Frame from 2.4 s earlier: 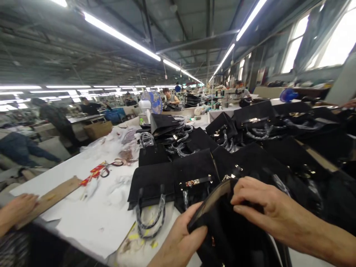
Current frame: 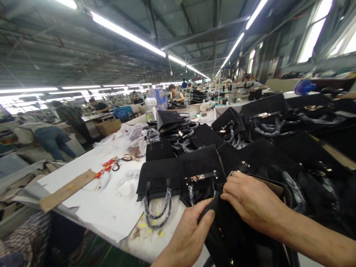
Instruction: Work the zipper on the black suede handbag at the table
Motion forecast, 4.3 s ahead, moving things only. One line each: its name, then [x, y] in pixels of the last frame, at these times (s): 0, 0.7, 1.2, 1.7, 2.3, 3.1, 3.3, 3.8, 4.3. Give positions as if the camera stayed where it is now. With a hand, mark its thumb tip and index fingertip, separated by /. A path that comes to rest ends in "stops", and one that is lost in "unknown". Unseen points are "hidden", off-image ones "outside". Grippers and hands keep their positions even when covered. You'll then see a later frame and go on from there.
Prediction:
black suede handbag: [242, 237] [241, 236] [244, 233] [244, 231] [239, 215] [248, 224] [248, 224] [249, 224] [259, 228]
left hand: [216, 210]/[220, 198] [215, 206]/[220, 215] [212, 200]/[216, 212] [212, 201]/[215, 212] [221, 208]/[216, 211] [229, 194]/[232, 196] [230, 193]/[234, 194] [229, 194]/[233, 192] [241, 186]/[246, 182]
right hand: [225, 192]/[230, 203] [224, 192]/[228, 203] [235, 186]/[239, 195] [234, 184]/[237, 192] [236, 185]/[235, 195] [248, 179]/[244, 181] [247, 177]/[241, 178] [247, 177]/[246, 184] [264, 182]/[261, 181]

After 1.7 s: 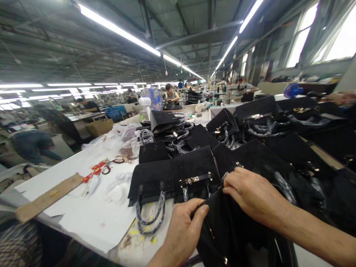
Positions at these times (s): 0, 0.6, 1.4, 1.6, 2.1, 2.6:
black suede handbag: [239, 236] [234, 219] [243, 228] [242, 228] [244, 228] [253, 232]
left hand: [207, 206]/[210, 217] [215, 212]/[210, 216] [224, 197]/[227, 199] [225, 197]/[229, 197] [224, 197]/[228, 195] [235, 189]/[241, 184]
right hand: [229, 187]/[231, 195] [230, 188]/[229, 198] [243, 181]/[238, 183] [241, 179]/[235, 180] [241, 179]/[240, 186] [258, 184]/[255, 183]

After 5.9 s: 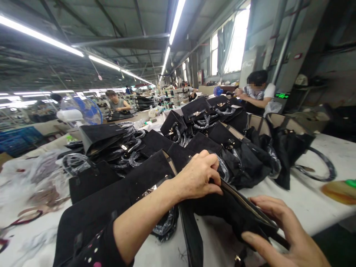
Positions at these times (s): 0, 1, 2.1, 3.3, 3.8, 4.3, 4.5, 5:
black suede handbag: [231, 211] [230, 202] [227, 199] [219, 182] [227, 198] [237, 201] [243, 203] [242, 205]
left hand: [227, 196]/[219, 188] [222, 172]/[217, 174] [221, 169]/[214, 172] [206, 168]/[207, 168] [196, 183]/[199, 170] [201, 177]/[204, 168] [206, 175]/[208, 169] [203, 171]/[205, 170]
right hand: [249, 230]/[257, 205] [251, 186]/[251, 184] [236, 173]/[241, 182] [227, 168]/[233, 176] [231, 176]/[248, 186] [231, 172]/[245, 179] [227, 171]/[236, 176] [221, 169]/[225, 173]

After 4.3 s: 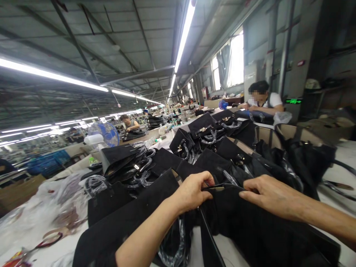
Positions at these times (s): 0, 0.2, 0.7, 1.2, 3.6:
black suede handbag: [253, 228] [259, 231] [259, 234] [255, 238] [254, 226]
left hand: [211, 198]/[213, 189] [215, 197]/[217, 190] [213, 192]/[215, 191] [213, 191]/[216, 190] [209, 192]/[213, 193]
right hand: [242, 192]/[259, 201] [238, 192]/[248, 198] [231, 189]/[236, 194] [221, 192]/[222, 190] outside

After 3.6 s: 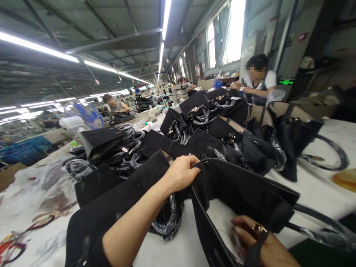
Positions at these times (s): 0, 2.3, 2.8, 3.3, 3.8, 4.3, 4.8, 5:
black suede handbag: [239, 197] [235, 182] [229, 189] [237, 202] [233, 204] [232, 202] [230, 201] [228, 200]
left hand: [199, 169]/[202, 170] [197, 171]/[203, 169] [196, 172]/[202, 171] [199, 172]/[197, 170] [198, 172]/[198, 170] [198, 172]/[196, 170] stops

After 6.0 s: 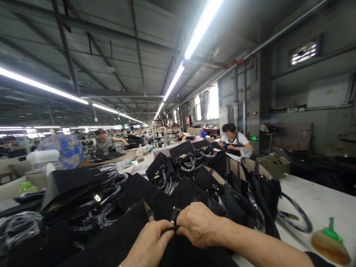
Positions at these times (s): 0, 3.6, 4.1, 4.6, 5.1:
black suede handbag: [195, 256] hidden hidden outside outside

